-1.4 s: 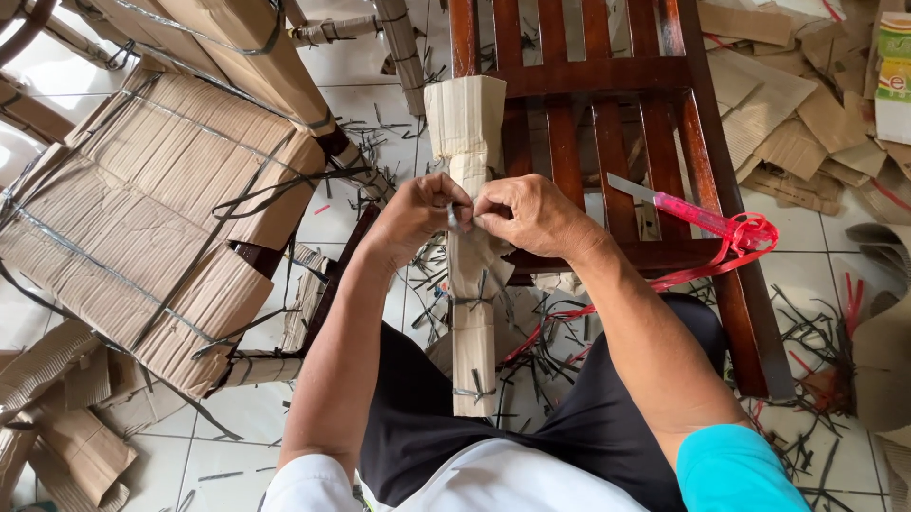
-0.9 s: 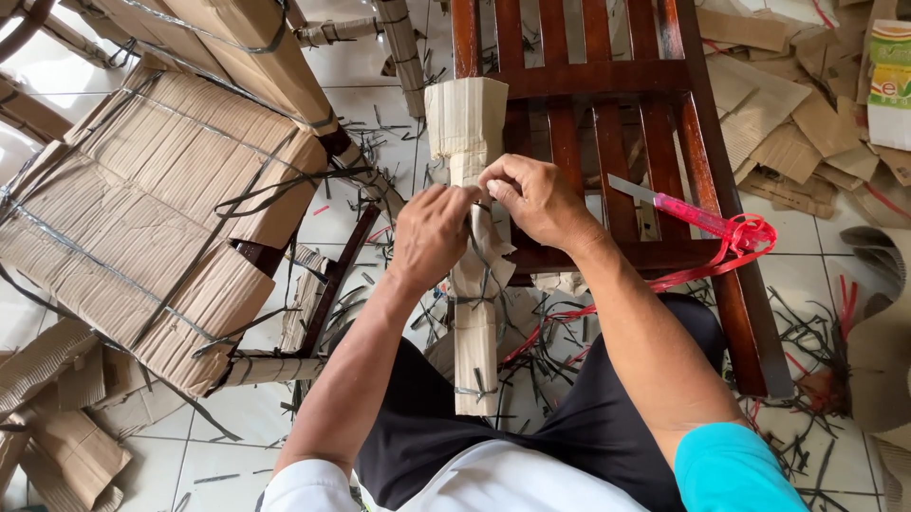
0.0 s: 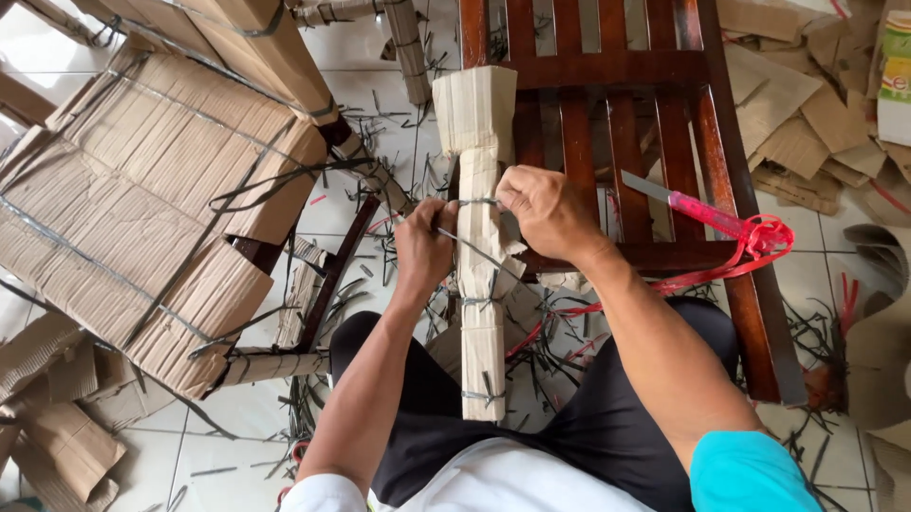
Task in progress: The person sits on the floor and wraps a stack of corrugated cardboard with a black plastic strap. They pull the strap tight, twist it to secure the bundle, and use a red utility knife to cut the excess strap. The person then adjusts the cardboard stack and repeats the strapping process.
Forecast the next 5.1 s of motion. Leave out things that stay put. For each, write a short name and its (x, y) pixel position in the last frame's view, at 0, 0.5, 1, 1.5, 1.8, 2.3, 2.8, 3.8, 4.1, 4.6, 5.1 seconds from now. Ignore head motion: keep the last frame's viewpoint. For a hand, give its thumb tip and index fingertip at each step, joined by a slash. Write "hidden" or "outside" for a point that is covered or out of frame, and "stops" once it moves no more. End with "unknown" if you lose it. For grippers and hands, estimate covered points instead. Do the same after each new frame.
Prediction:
black plastic strap: (467, 225) (437, 218) (427, 215) (488, 199) (491, 215) (488, 208) (478, 198) (472, 205) stops
left hand: (451, 204)/(453, 214) (439, 199)/(442, 219) (430, 185)/(439, 205) (481, 182)/(478, 193) (484, 220)/(486, 198) (480, 207)/(483, 204) (472, 184)/(466, 175) (468, 218)/(440, 164) (461, 215)/(419, 164) (460, 206)/(426, 178) (462, 212)/(467, 206)
right hand: (499, 193)/(507, 210) (471, 187)/(472, 211) (485, 206)/(488, 227) (493, 195)/(493, 214) (493, 187)/(500, 208) (488, 186)/(484, 190) (468, 208)/(473, 184) (472, 192)/(475, 192) (474, 204)/(480, 204) (475, 192)/(478, 197) (474, 192)/(475, 201)

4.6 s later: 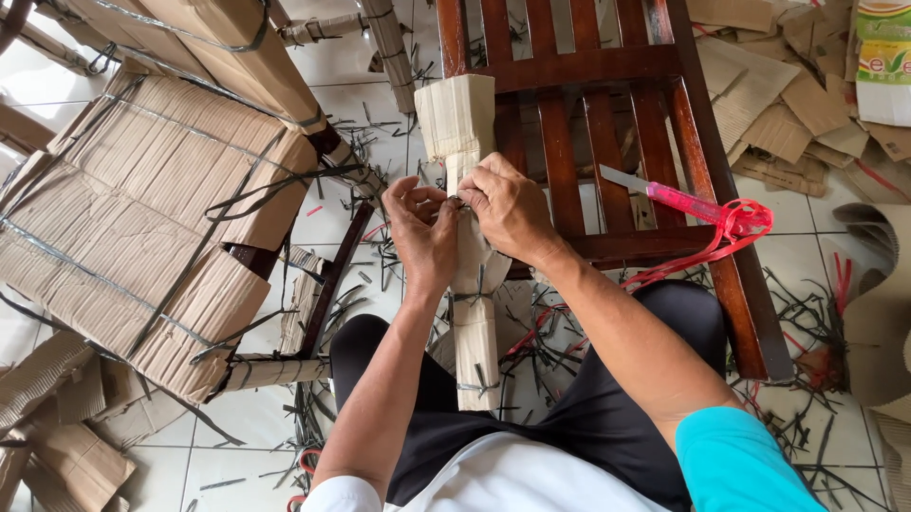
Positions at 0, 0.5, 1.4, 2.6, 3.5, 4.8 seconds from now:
red utility knife with ribbon: (678, 199) (678, 199) (678, 199) (678, 199) (677, 196) (578, 153)
left hand: (448, 204)/(413, 179) (449, 209)/(454, 202) (436, 214)/(434, 220) (458, 212)/(455, 215) (449, 180)/(448, 192) (430, 173)/(432, 187)
right hand: (461, 188)/(464, 194) (461, 189)/(462, 198) (495, 183)/(510, 200) (475, 162)/(476, 187) (665, 203)/(663, 180) (567, 164)/(567, 145)

